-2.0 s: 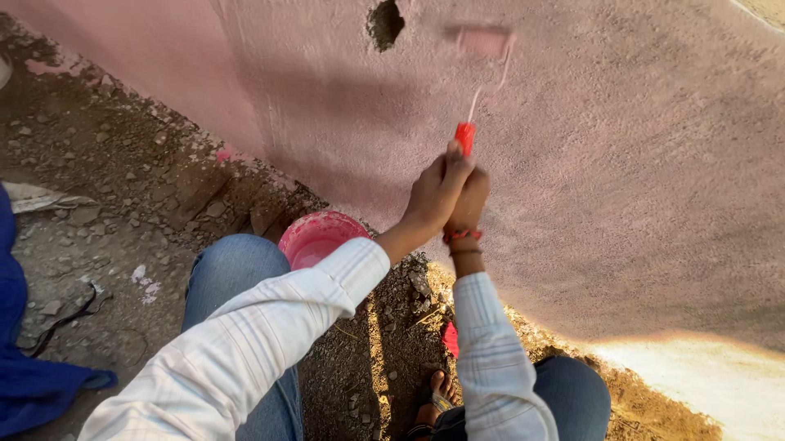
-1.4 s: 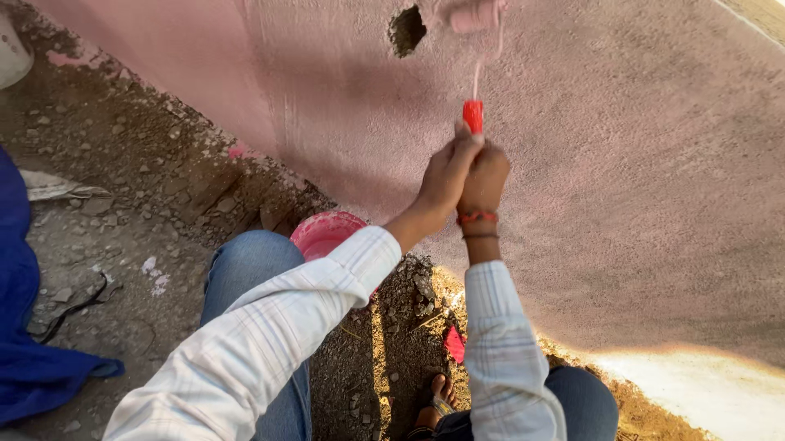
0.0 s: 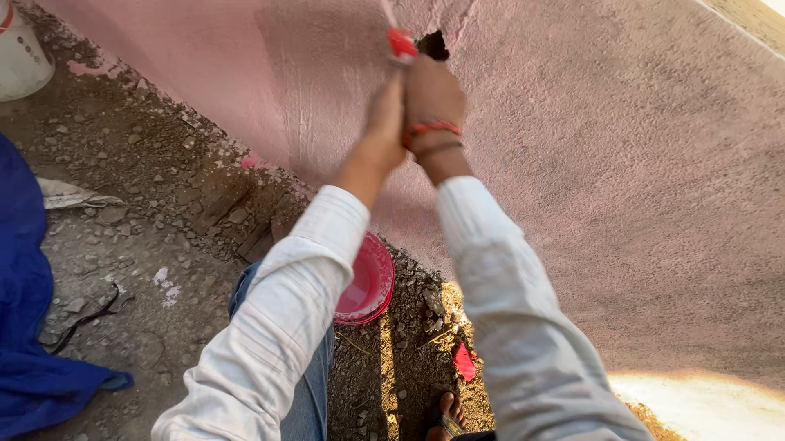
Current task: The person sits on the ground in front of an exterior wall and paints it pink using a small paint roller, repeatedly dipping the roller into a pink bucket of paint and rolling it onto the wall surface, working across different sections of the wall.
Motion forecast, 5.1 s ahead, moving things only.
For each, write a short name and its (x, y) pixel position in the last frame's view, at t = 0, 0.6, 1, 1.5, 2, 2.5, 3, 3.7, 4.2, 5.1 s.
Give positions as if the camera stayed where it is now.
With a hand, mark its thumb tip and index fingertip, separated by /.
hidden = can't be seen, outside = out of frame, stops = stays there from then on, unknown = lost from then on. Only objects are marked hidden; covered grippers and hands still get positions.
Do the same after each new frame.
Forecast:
small paint roller with red handle: (397, 34) (443, 151) (409, 111) (465, 215) (439, 147) (426, 196) (389, 157) (378, 136) (386, 98) (369, 156)
left hand: (401, 62)/(429, 76) (452, 182)/(458, 199) (415, 132)/(434, 152) (471, 243)/(466, 258) (434, 186)/(422, 189) (440, 217)/(435, 228) (405, 175)/(396, 173) (393, 161)/(383, 156) (400, 132)/(383, 118) (383, 162)/(385, 173)
right hand: (405, 63)/(419, 80) (437, 189)/(450, 201) (415, 143)/(432, 159) (455, 234)/(459, 248) (395, 174)/(397, 178) (425, 221)/(433, 234) (397, 180)/(404, 191) (379, 158)/(390, 175) (363, 134)/(369, 141) (385, 167)/(390, 175)

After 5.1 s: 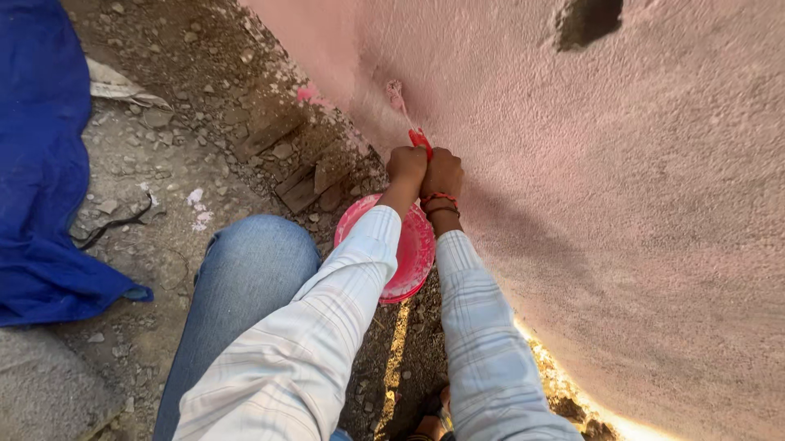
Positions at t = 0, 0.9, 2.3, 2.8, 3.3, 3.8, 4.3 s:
small paint roller with red handle: (411, 125) (454, 199) (450, 208) (479, 229) (457, 228) (453, 267) (486, 272)
left hand: (426, 135)/(425, 149) (472, 220)/(465, 229) (461, 216)/(463, 233) (481, 236)/(477, 251) (467, 242)/(461, 248) (466, 278)/(462, 285) (485, 289)/(475, 297)
right hand: (427, 145)/(431, 154) (461, 217)/(463, 217) (467, 251)/(464, 227) (478, 302)/(477, 276) (501, 335)/(508, 329) (588, 364)/(582, 364) (609, 379)/(600, 375)

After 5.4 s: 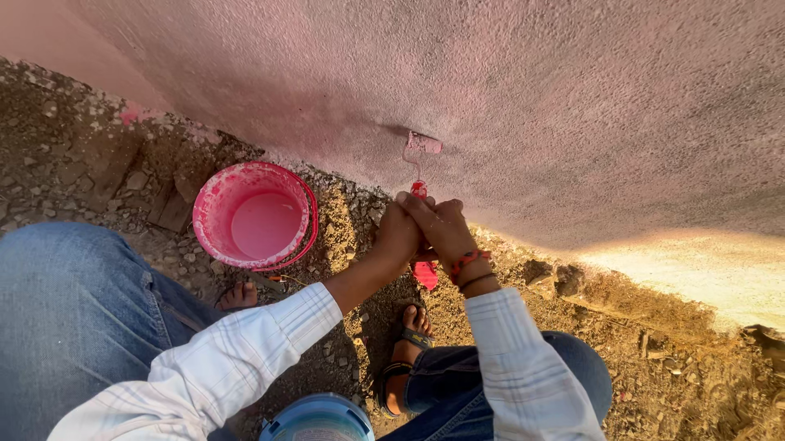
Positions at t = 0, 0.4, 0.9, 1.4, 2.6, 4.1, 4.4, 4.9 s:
small paint roller with red handle: (418, 179) (412, 191) (441, 169) (421, 189) (415, 192) (401, 179) (382, 170) (370, 165)
left hand: (423, 203)/(430, 214) (413, 211)/(421, 221) (441, 200)/(436, 209) (422, 211)/(429, 212) (418, 216)/(425, 222) (406, 199)/(417, 206) (393, 196)/(404, 199) (382, 190)/(390, 202)
right hand: (410, 193)/(409, 223) (408, 204)/(401, 213) (430, 197)/(424, 203) (412, 207)/(408, 212) (405, 211)/(409, 220) (396, 204)/(406, 201) (379, 195)/(390, 196) (370, 191)/(377, 191)

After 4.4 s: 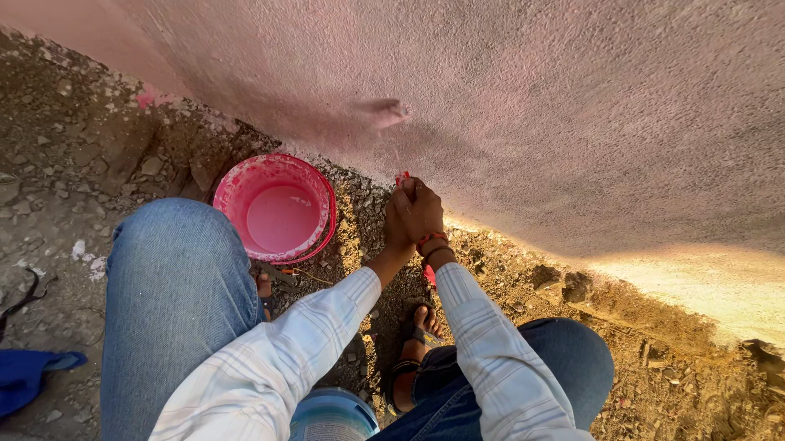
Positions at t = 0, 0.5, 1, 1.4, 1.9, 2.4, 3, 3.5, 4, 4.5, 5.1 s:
small paint roller with red handle: (401, 167) (389, 161) (392, 166) (387, 178) (397, 17) (386, 52) outside outside (414, 7) outside outside
left hand: (411, 194)/(421, 197) (401, 186)/(408, 199) (398, 187)/(403, 199) (395, 198)/(392, 194) (406, 58)/(408, 70) (391, 86)/(388, 90) (407, 43)/(400, 41) outside/(428, 5) (404, 50)/(391, 51) (387, 13)/(373, 13) outside
right hand: (397, 192)/(407, 193) (388, 186)/(394, 187) (386, 189)/(388, 197) (379, 190)/(376, 205) (387, 57)/(381, 79) (386, 73)/(364, 78) (408, 5)/(382, 52) outside (406, 41)/(380, 35) outside outside

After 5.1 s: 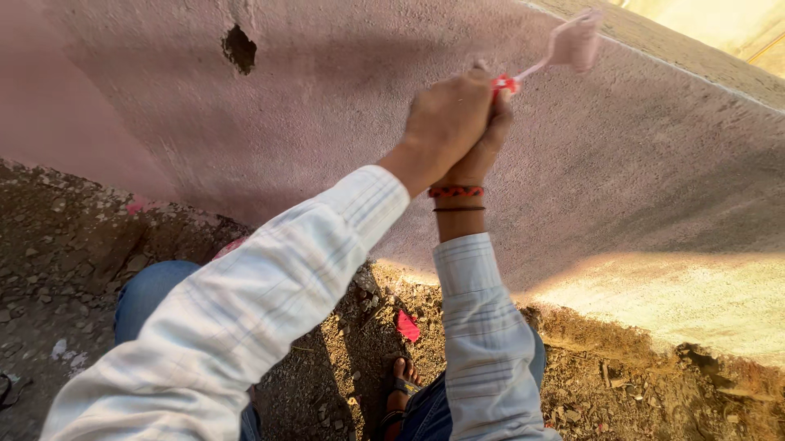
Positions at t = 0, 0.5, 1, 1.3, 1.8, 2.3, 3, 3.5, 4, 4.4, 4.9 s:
small paint roller with red handle: (516, 78) (485, 103) (447, 133) (542, 124) (462, 179) (612, 145) (577, 179) (608, 182) (483, 221) (601, 187) (438, 260)
left hand: (492, 91)/(472, 95) (457, 118)/(439, 119) (431, 149)/(414, 149) (515, 140)/(496, 141) (453, 197)/(435, 191) (576, 154)/(561, 143) (549, 192)/(534, 174) (579, 193)/(562, 176) (475, 236)/(463, 231) (578, 205)/(565, 198) (442, 277)/(433, 281)
right hand: (506, 93)/(474, 71) (475, 120)/(447, 97) (442, 150)/(409, 133) (538, 142)/(501, 117) (459, 191)/(438, 184) (596, 166)/(568, 147) (568, 196)/(542, 177) (595, 198)/(572, 180) (477, 234)/(461, 230) (595, 206)/(564, 188) (436, 270)/(424, 272)

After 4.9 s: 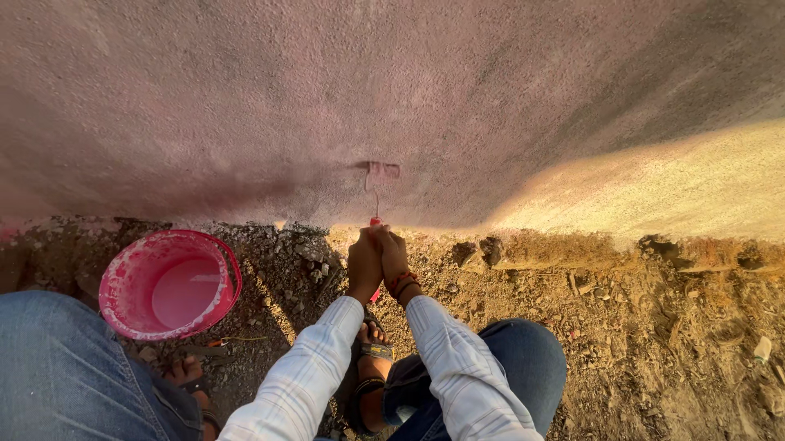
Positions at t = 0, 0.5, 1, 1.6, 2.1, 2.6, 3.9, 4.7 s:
small paint roller with red handle: (377, 212) (392, 146) (362, 196) (344, 203) (321, 101) (303, 192) (239, 117) (207, 100)
left hand: (384, 230)/(378, 235) (392, 173)/(387, 167) (369, 215)/(365, 213) (352, 218)/(351, 220) (329, 138)/(326, 132) (307, 211)/(309, 215) (258, 141)/(266, 154) (214, 126)/(216, 125)
right hand: (376, 223)/(364, 228) (395, 170)/(384, 178) (364, 216)/(351, 221) (347, 215)/(346, 234) (327, 131)/(323, 155) (305, 203)/(298, 224) (229, 130)/(231, 154) (212, 120)/(209, 144)

